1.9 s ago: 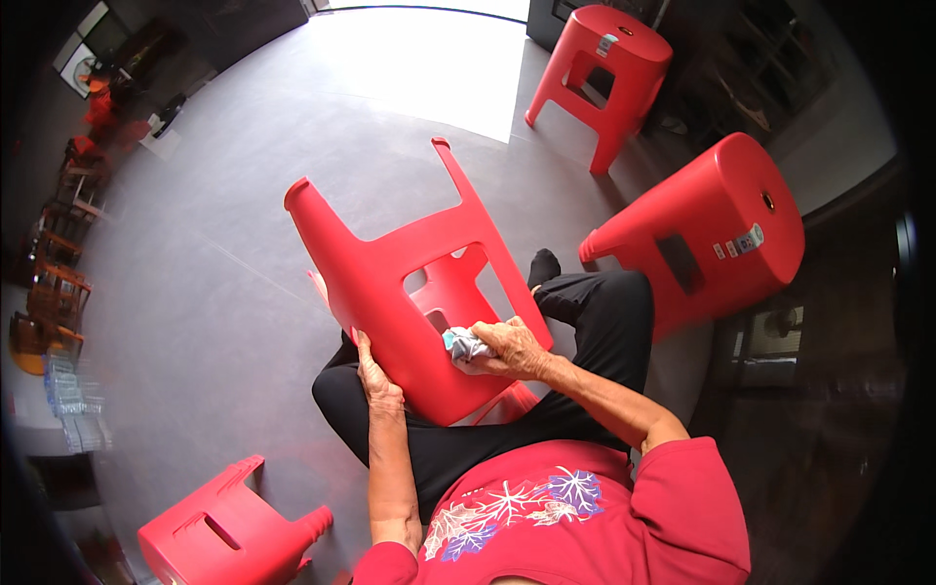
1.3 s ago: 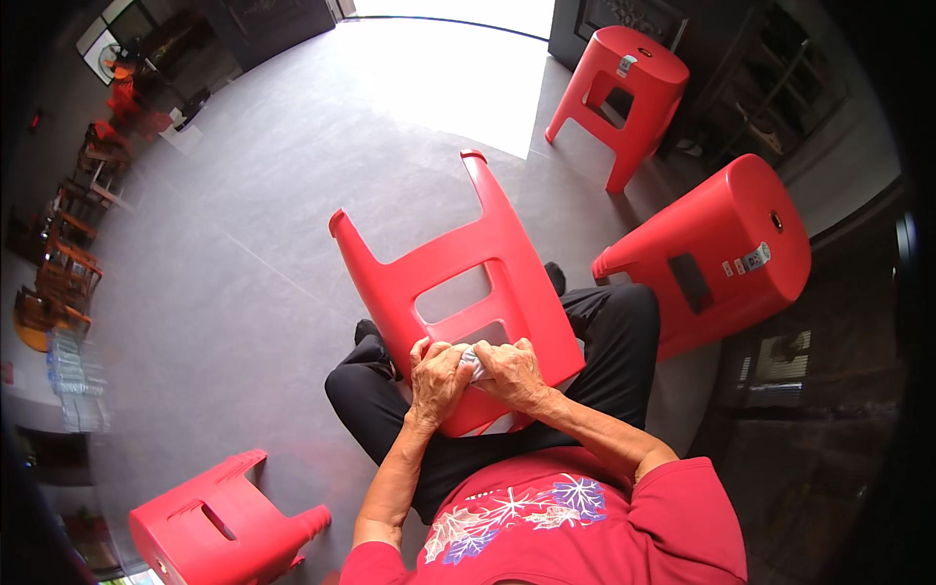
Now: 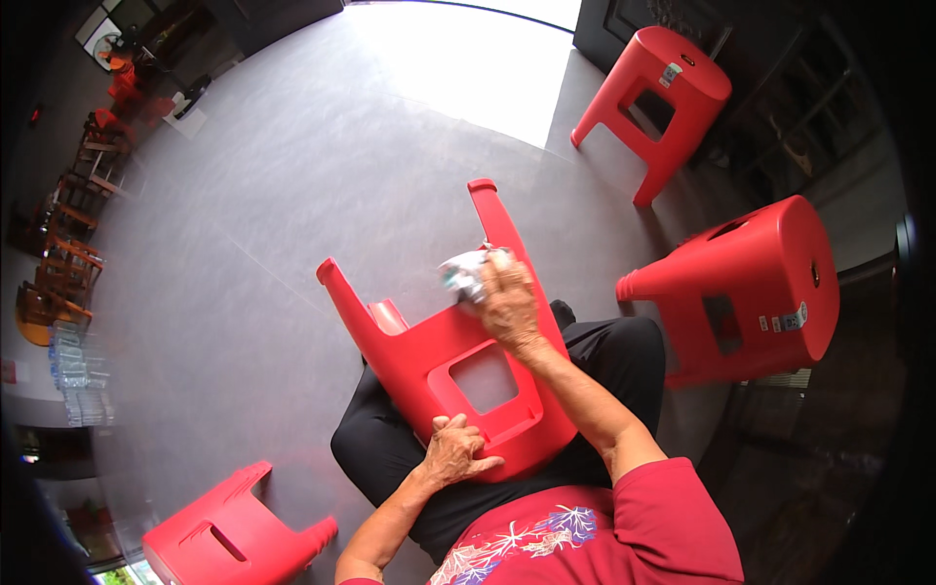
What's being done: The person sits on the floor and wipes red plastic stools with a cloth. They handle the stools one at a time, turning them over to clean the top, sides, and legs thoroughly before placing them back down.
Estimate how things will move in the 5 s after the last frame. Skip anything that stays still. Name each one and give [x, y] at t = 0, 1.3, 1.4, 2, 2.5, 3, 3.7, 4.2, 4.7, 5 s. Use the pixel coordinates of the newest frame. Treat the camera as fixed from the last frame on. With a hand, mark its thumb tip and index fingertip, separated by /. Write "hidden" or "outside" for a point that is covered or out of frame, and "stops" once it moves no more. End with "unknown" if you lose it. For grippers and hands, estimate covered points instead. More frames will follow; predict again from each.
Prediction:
grey-white cleaning cloth: [468, 275] [542, 363] [541, 357] [427, 220] [420, 290] [483, 224] [446, 423] [563, 378] [560, 309] [560, 286]
red plastic stool: [461, 373] [462, 365] [463, 364] [469, 354] [482, 366] [463, 362] [475, 348] [464, 368] [461, 358] [463, 348]
left hand: [498, 462]/[472, 454] [514, 438]/[498, 424] [525, 417]/[514, 424] [477, 395]/[486, 410] [439, 415]/[458, 401] [430, 419]/[457, 413] [412, 410]/[424, 391] [395, 398]/[420, 387] [378, 393]/[402, 374] [378, 401]/[403, 384]
right hand: [460, 306]/[475, 264] [532, 394]/[543, 373] [528, 383]/[540, 368] [430, 256]/[438, 231] [458, 329]/[446, 286] [483, 253]/[491, 237] [481, 454]/[468, 428] [556, 424]/[564, 393] [566, 355]/[563, 322] [560, 298]/[540, 302]

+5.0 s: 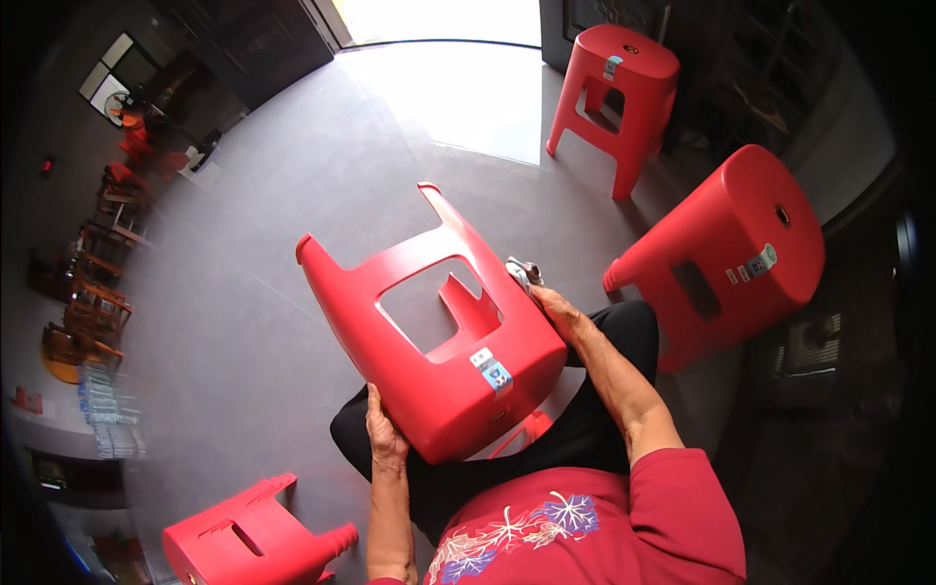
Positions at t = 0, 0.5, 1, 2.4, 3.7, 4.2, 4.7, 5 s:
grey-white cleaning cloth: [522, 273] [533, 288] [487, 326] [426, 177] [386, 321] [463, 246] [499, 211] [493, 237]
red plastic stool: [439, 333] [460, 333] [468, 331] [471, 333] [478, 334] [465, 337] [449, 328] [432, 323]
left hand: [369, 383]/[390, 368] [386, 384]/[388, 372] [464, 385]/[460, 395] [491, 386]/[471, 403] [490, 391]/[475, 403] [461, 387]/[471, 386] [386, 387]/[408, 375] [366, 384]/[386, 370]
right hand: [522, 283]/[508, 290] [533, 302]/[523, 295] [490, 372]/[488, 335] [427, 194]/[436, 168] [398, 335]/[390, 329] [479, 284]/[473, 258] [495, 235]/[495, 231] [497, 261]/[497, 257]

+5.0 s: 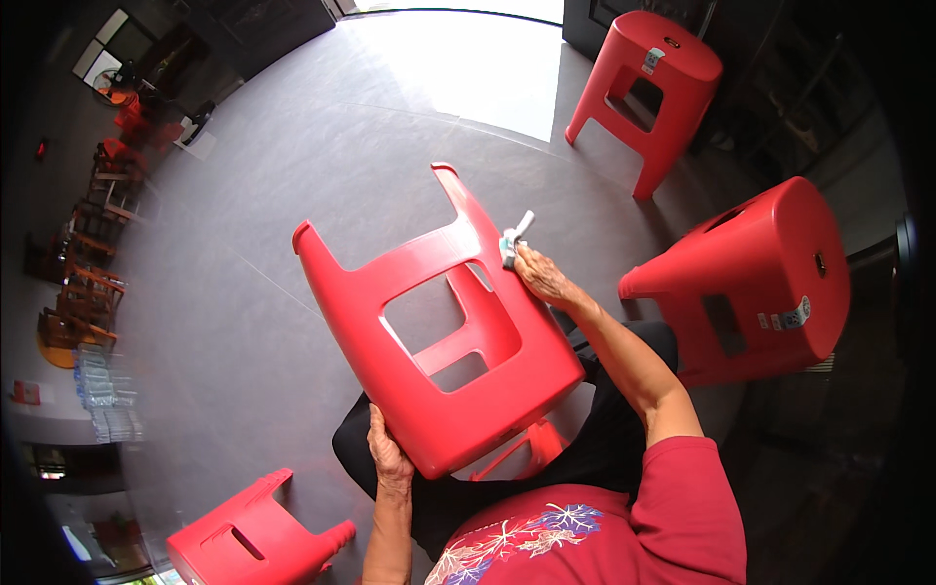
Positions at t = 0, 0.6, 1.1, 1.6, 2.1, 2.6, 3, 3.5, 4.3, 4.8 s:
grey-white cleaning cloth: [513, 241] [566, 277] [524, 196] [545, 201] [531, 186] [441, 311] [381, 222] [411, 306] [543, 239] [607, 202]
red plastic stool: [443, 339] [477, 407] [465, 368] [456, 316] [453, 314] [430, 349] [384, 372] [440, 378] [496, 233] [553, 164]
left hand: [371, 406]/[392, 390] [354, 379]/[375, 366] [356, 370]/[358, 338] [379, 344]/[396, 334] [393, 327]/[384, 323] [378, 349]/[361, 329] [399, 348]/[366, 335] [394, 353]/[358, 328] [442, 268]/[426, 267] [486, 279]/[487, 278]
right hand: [516, 269]/[516, 264] [566, 292]/[553, 289] [515, 218]/[514, 219] [545, 202]/[532, 214] [540, 217]/[539, 203] [455, 376]/[455, 359] [382, 270]/[368, 244] [437, 379]/[410, 352] [554, 283]/[561, 254] [574, 182]/[599, 190]

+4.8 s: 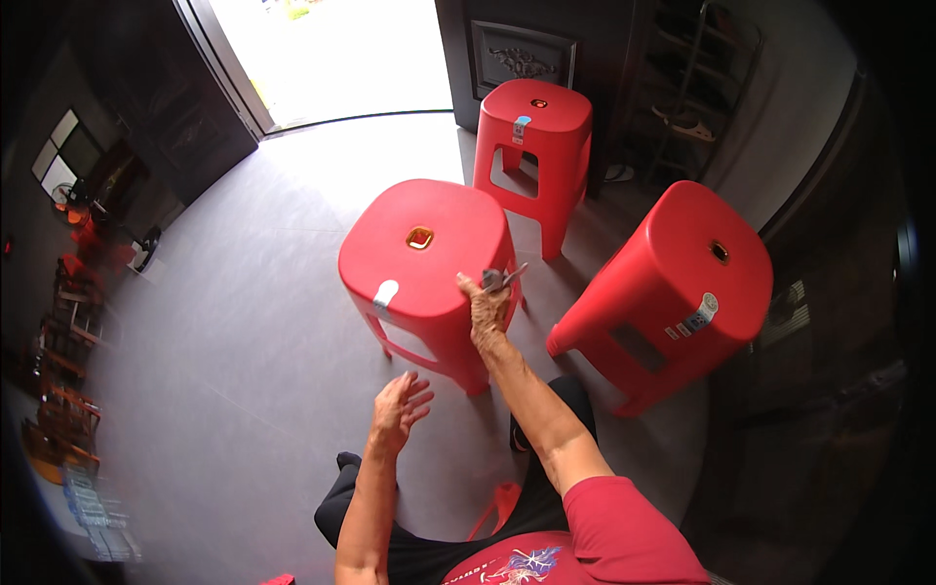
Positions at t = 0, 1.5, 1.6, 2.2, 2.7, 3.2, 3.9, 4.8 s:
grey-white cleaning cloth: [499, 281] [503, 337] [473, 347] [386, 364] [369, 392] [297, 583] outside outside
red plastic stool: [427, 271] [492, 238] stops
red plastic stool: [278, 581] [278, 581] [278, 581] hidden outside outside hidden hidden
left hand: [405, 375]/[411, 374] outside outside outside outside outside unknown
right hand: [463, 273]/[491, 272] [377, 410]/[372, 374] [363, 412]/[361, 377] [356, 396]/[364, 366] [357, 394]/[361, 369] [289, 583]/[293, 575] outside outside

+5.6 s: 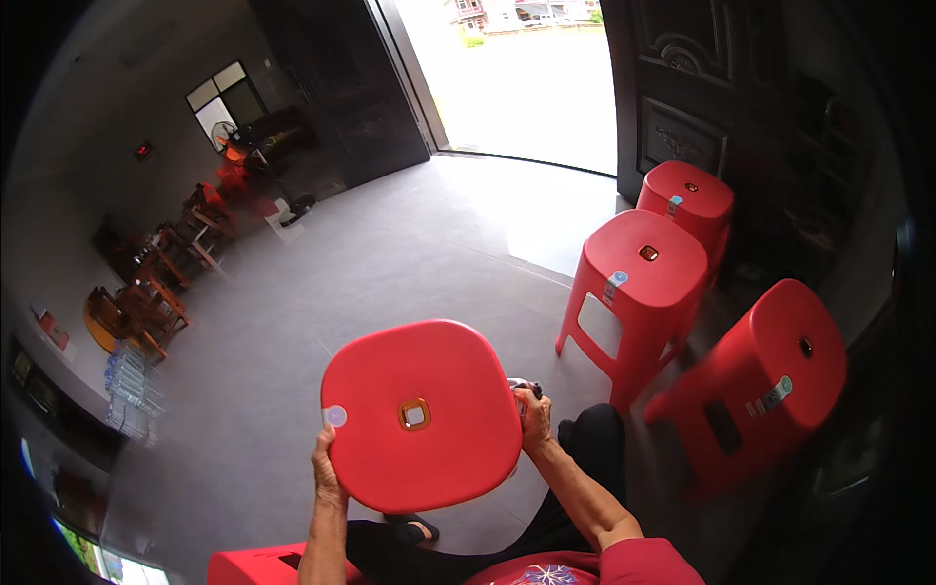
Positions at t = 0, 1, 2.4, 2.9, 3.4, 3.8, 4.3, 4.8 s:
grey-white cleaning cloth: [524, 390] [450, 432] [367, 418] [455, 371] [455, 446] [394, 393] [389, 425] [485, 405]
red plastic stool: [421, 415] [432, 435] [430, 434] [438, 441] [435, 439] [433, 435] [431, 438] [439, 433]
left hand: [324, 427]/[342, 416] [417, 465]/[385, 444] [387, 479]/[355, 452] [419, 458]/[387, 439] [403, 458]/[386, 444] [403, 459]/[373, 447] [396, 469]/[365, 451] [446, 465]/[421, 436]
right hand: [515, 390]/[509, 392] [461, 483]/[456, 451] [379, 469]/[364, 454] [449, 405]/[444, 379] [458, 505]/[446, 482] [385, 439]/[376, 416] [401, 483]/[385, 463] [468, 463]/[464, 437]

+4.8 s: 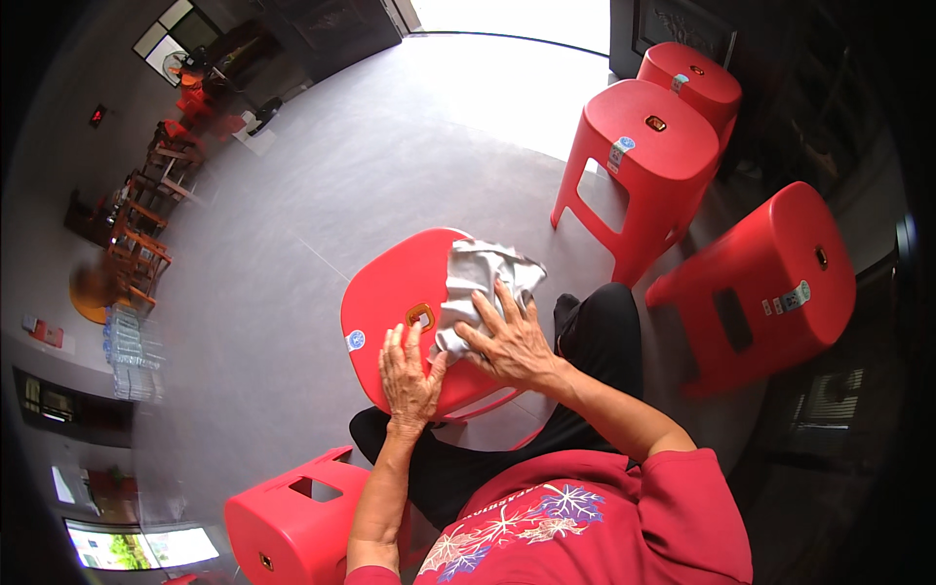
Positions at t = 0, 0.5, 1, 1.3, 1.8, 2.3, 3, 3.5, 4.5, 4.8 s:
grey-white cleaning cloth: [484, 285] [456, 239] [529, 322] [534, 324] [543, 342] [503, 295] [493, 267] [527, 313] [403, 259] [378, 325]
right hand: [470, 355]/[463, 325] [454, 261]/[463, 231] [514, 333]/[520, 322] [528, 325]/[526, 329] [536, 335]/[529, 342] [499, 316]/[492, 293] [486, 272]/[482, 268] [528, 337]/[524, 324] [410, 323]/[394, 294] [417, 384]/[396, 363]

